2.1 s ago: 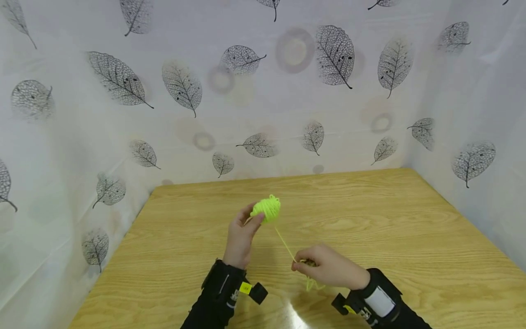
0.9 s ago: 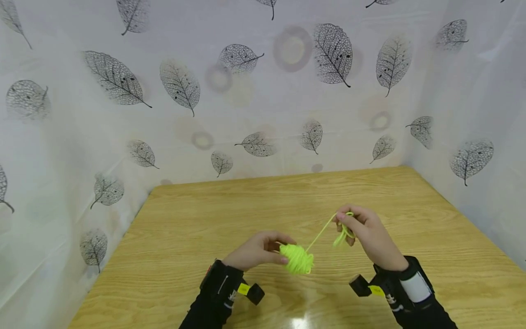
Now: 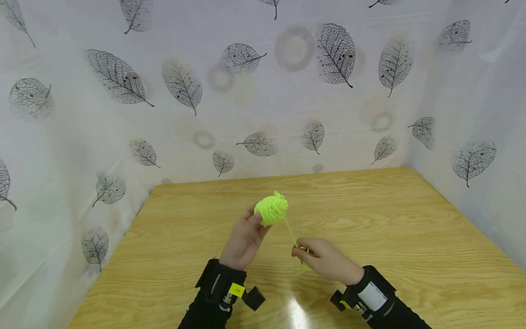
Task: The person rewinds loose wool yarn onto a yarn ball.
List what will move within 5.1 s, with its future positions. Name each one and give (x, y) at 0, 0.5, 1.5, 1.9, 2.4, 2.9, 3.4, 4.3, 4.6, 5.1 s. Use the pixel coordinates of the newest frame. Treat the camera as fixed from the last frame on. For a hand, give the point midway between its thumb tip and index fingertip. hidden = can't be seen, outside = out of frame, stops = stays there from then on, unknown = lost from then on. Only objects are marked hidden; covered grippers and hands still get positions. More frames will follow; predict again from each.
neon yellow yarn ball: (272, 208) (261, 203) (287, 234) (302, 263) (287, 235) (275, 210) (279, 218) (304, 268) (298, 256) (284, 228)
left hand: (263, 208) (254, 205) (285, 230) (298, 255) (277, 230) (267, 210) (275, 216) (298, 259) (291, 248) (273, 224)
right hand: (293, 256) (290, 276) (321, 248) (331, 222) (305, 236) (289, 263) (290, 276) (317, 244) (308, 241) (297, 247)

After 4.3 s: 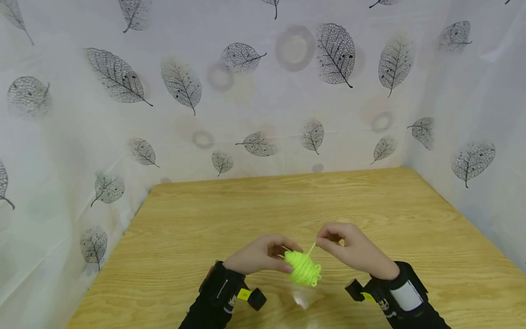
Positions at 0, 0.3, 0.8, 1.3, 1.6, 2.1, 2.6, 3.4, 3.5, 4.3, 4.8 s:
neon yellow yarn ball: (303, 268) (298, 257) (284, 228) (272, 211) (268, 207) (275, 217) (299, 254) (289, 235) (287, 229) (285, 221) (297, 241)
left hand: (298, 260) (290, 248) (273, 224) (263, 209) (261, 208) (271, 216) (296, 248) (279, 228) (277, 224) (280, 220) (294, 236)
right hand: (316, 244) (308, 242) (296, 248) (289, 263) (286, 275) (301, 267) (318, 241) (304, 245) (300, 248) (298, 257) (311, 251)

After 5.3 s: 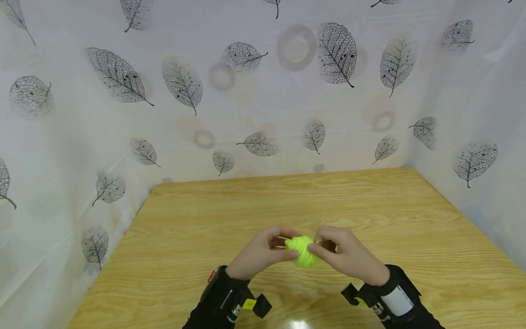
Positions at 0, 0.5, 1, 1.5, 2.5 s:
neon yellow yarn ball: (304, 251) (302, 245) (300, 236) (303, 240) (294, 249)
left hand: (300, 244) (297, 240) (292, 232) (296, 233) (290, 247)
right hand: (313, 251) (305, 240) (298, 239) (302, 233) (297, 240)

